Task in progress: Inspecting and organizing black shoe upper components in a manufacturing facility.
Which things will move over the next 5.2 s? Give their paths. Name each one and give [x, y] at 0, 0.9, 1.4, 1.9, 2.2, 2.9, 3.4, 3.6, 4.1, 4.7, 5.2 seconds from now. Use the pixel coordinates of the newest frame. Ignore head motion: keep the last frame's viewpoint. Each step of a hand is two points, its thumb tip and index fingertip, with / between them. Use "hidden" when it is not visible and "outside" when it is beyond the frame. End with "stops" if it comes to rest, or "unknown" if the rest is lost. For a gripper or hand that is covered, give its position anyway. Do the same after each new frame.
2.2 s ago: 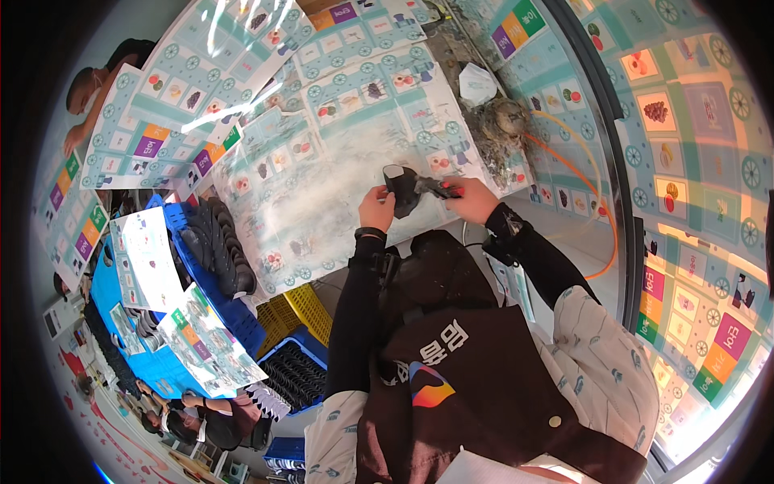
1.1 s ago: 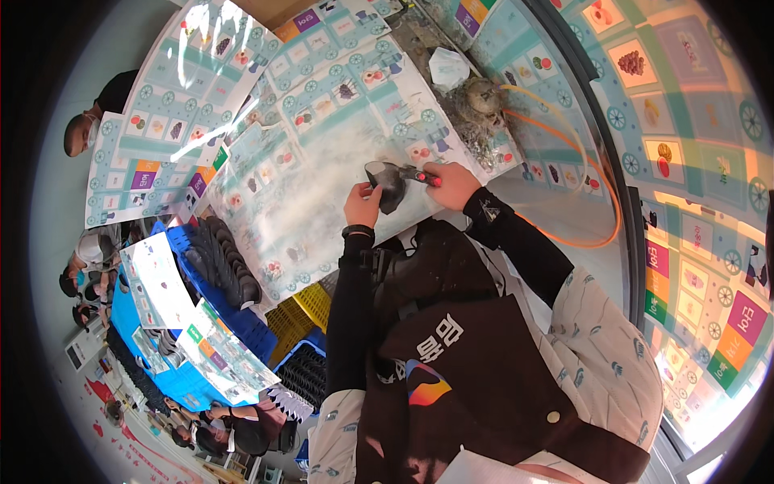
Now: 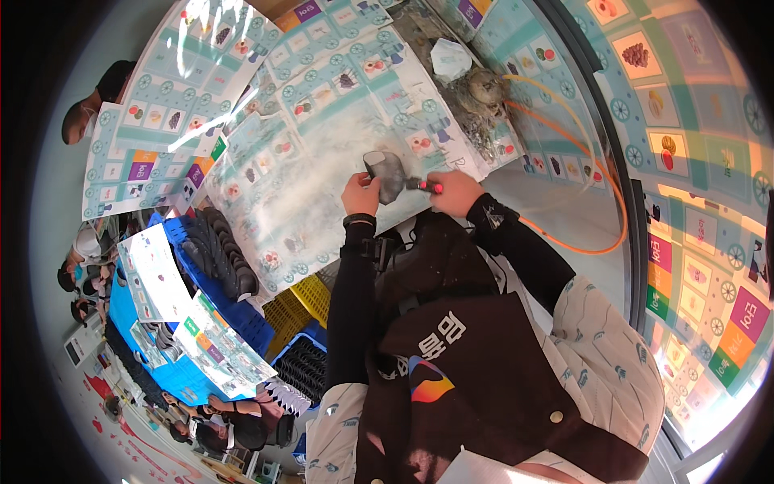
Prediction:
spray gun with red knob: [424, 185] [394, 171] [390, 170] [387, 168] [385, 167] [473, 148] stops
black shoe upper piece: [386, 175] [374, 179] [374, 179] [374, 179] [374, 179] [373, 170] [227, 294] [202, 347] [183, 340] [188, 345] [188, 345]
left hand: [374, 176]/[365, 173] [351, 181]/[348, 176] [347, 186]/[345, 180] [328, 193]/[325, 187] [324, 196]/[322, 189] [365, 179]/[330, 179] [249, 284]/[207, 308] [216, 337]/[192, 361] [193, 337]/[171, 350] [262, 374]/[267, 373] [273, 379]/[274, 380]
right hand: [435, 187]/[433, 182] [399, 177]/[397, 173] [396, 174]/[395, 172] [392, 176]/[389, 172] [398, 177]/[390, 166] [466, 154]/[461, 137] [429, 161]/[416, 147] [398, 187]/[384, 178] [349, 244]/[337, 235] [315, 260]/[302, 253] [303, 261]/[294, 256]

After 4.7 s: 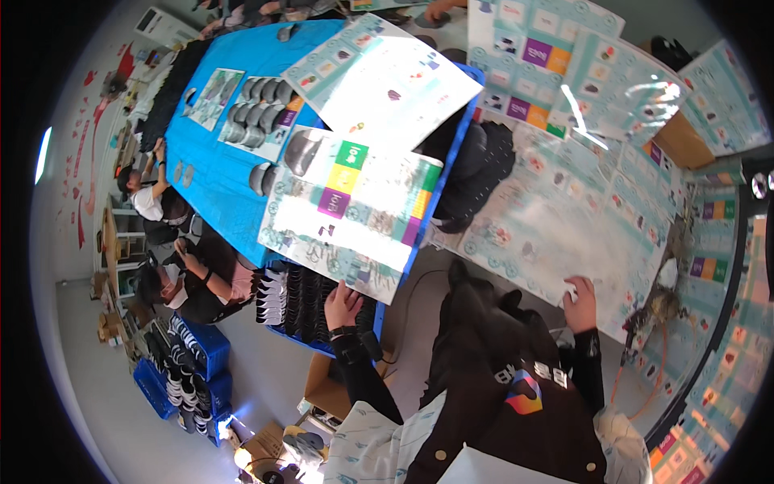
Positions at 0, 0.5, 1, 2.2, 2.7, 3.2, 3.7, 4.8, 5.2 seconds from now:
black shoe upper piece: hidden hidden hidden hidden hidden [447, 224] [472, 254] [597, 287] [600, 288]
stained picture poster board: [348, 212] [340, 226] [339, 234] [342, 221] stops
glossy picture poster board: [381, 85] [381, 85] [381, 85] [388, 80] [400, 87] stops
left hand: [338, 280]/[339, 283] [337, 295]/[335, 296] [350, 300]/[349, 301] [362, 302]/[354, 295] [391, 292]/[375, 281] [447, 228]/[434, 213] [459, 260]/[456, 253] [596, 286]/[591, 277] [602, 279]/[597, 270]
right hand: [568, 292]/[568, 279] [571, 286]/[570, 276] [579, 293]/[579, 284] [462, 110]/[469, 100] [517, 203]/[517, 191] [574, 299]/[572, 294] [551, 310]/[560, 293] [623, 336]/[633, 321] [633, 319]/[630, 312]

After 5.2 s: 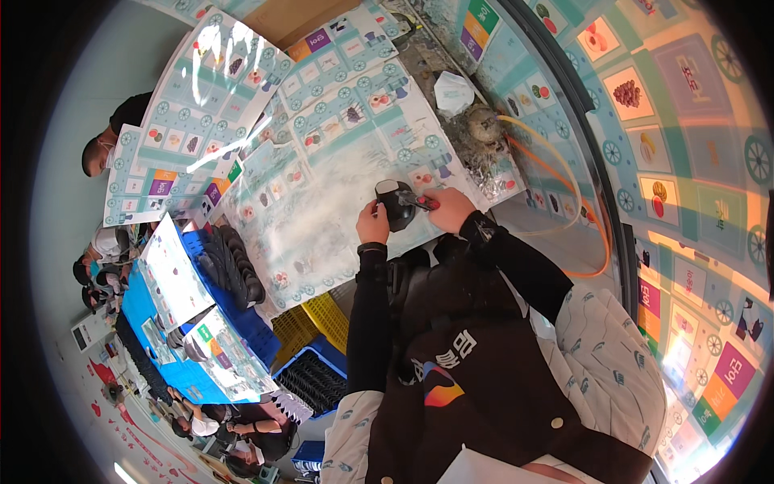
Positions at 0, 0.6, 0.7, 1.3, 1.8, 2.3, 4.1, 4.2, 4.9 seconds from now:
spray gun with red knob: [424, 203] [421, 204] [423, 201] [425, 218] [422, 226] [418, 220] [452, 193] [454, 192] [462, 180]
black shoe upper piece: [395, 204] [397, 205] [396, 206] [395, 204] [397, 205] [393, 205] [383, 199] [380, 199] [206, 345]
left hand: [382, 201]/[375, 196] [384, 201]/[379, 197] [384, 200]/[380, 197] [382, 201]/[376, 196] [386, 200]/[379, 196] [378, 202]/[370, 197] [398, 198]/[348, 202] [400, 200]/[348, 203] [220, 327]/[193, 346]
right hand: [434, 207]/[426, 202] [433, 204]/[429, 198] [436, 204]/[432, 200] [439, 221]/[436, 216] [438, 226]/[434, 221] [429, 226]/[426, 218] [458, 201]/[458, 191] [460, 198]/[462, 187] [469, 194]/[466, 179]

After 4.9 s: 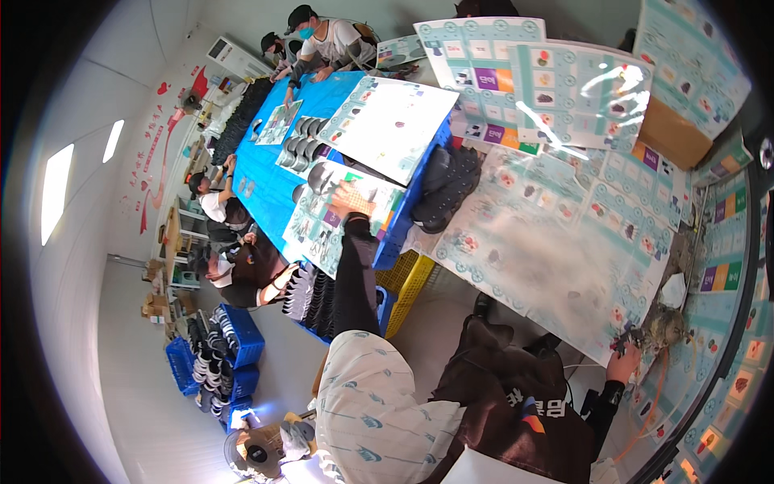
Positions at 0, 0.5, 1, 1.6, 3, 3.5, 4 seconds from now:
spray gun with red knob: [625, 340] [619, 336] [619, 336] [619, 336] [619, 342] [614, 327] [609, 336]
black shoe upper piece: [356, 194] [335, 184] stops
black shoe upper piece: hidden hidden [413, 218] [433, 248] [589, 310] stops
left hand: [377, 200]/[339, 177] [354, 189]/[327, 171] [425, 238]/[412, 219] [432, 255]/[429, 250] [574, 296]/[571, 291] [574, 298]/[572, 292] [582, 305]/[579, 296]
right hand: [618, 352]/[627, 342] [592, 340]/[599, 331] [575, 336]/[582, 328] [540, 317]/[546, 305] [615, 352]/[621, 340] [614, 336]/[614, 328] [612, 343]/[611, 340]

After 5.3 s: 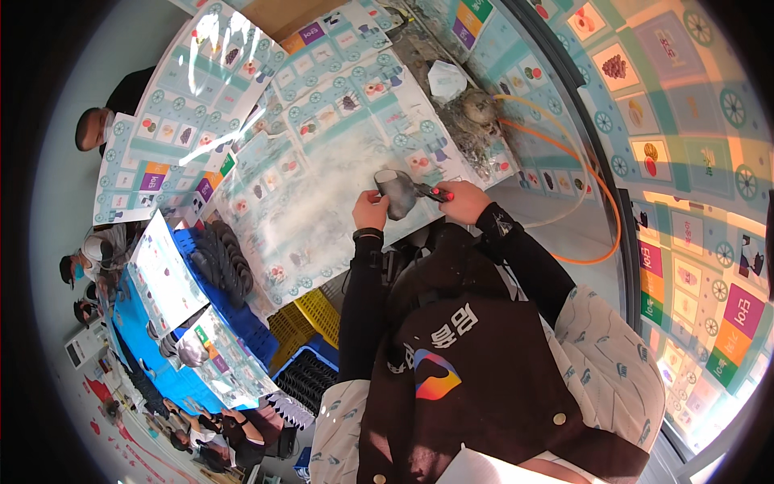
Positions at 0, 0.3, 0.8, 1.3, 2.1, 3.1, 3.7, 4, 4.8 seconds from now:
spray gun with red knob: [433, 192] [428, 193] [408, 188] [392, 189] [462, 158] [453, 173] stops
black shoe upper piece: [395, 194] [389, 196] [387, 196] [387, 196] [382, 188] [211, 343] [204, 339] stops
black shoe upper piece: hidden hidden hidden hidden hidden hidden [243, 305] [249, 320] [393, 205]
left hand: [385, 193]/[376, 190] [369, 199]/[363, 195] [358, 205]/[353, 200] [340, 216]/[336, 212] [402, 189]/[352, 191] [221, 330]/[196, 340] [250, 294]/[258, 293] [259, 312]/[266, 316] [383, 207]/[373, 201]
right hand: [446, 197]/[437, 190] [440, 200]/[430, 193] [415, 190]/[412, 190] [402, 192]/[399, 191] [467, 166]/[462, 152] [392, 216]/[385, 205] [392, 240]/[388, 231] [336, 273]/[331, 259] [464, 182]/[462, 164]

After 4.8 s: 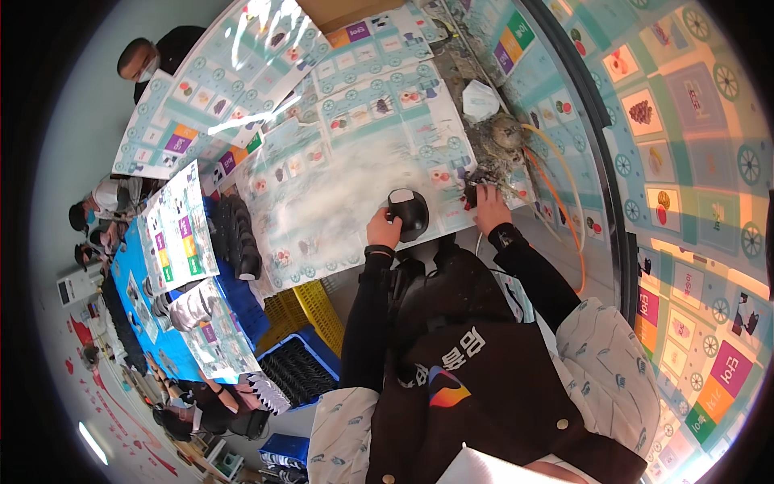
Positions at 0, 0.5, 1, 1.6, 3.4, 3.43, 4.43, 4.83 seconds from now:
spray gun with red knob: [472, 192] [480, 194] [440, 201] [442, 202] [426, 201] [426, 202] [424, 217] [480, 186]
black shoe upper piece: [408, 214] [413, 203] [410, 205] [412, 205] [405, 204] [405, 204] [405, 204] [404, 194]
left hand: [397, 214]/[389, 206] [406, 204]/[394, 197] [399, 203]/[394, 198] [404, 204]/[397, 197] [381, 209]/[376, 202] [379, 210]/[375, 203] [361, 207]/[352, 206] [423, 200]/[369, 190]
right hand: [480, 205]/[481, 186] [487, 204]/[489, 185] [449, 206]/[445, 201] [456, 207]/[453, 203] [433, 207]/[430, 204] [432, 207]/[429, 204] [442, 214]/[437, 212] [482, 193]/[482, 184]

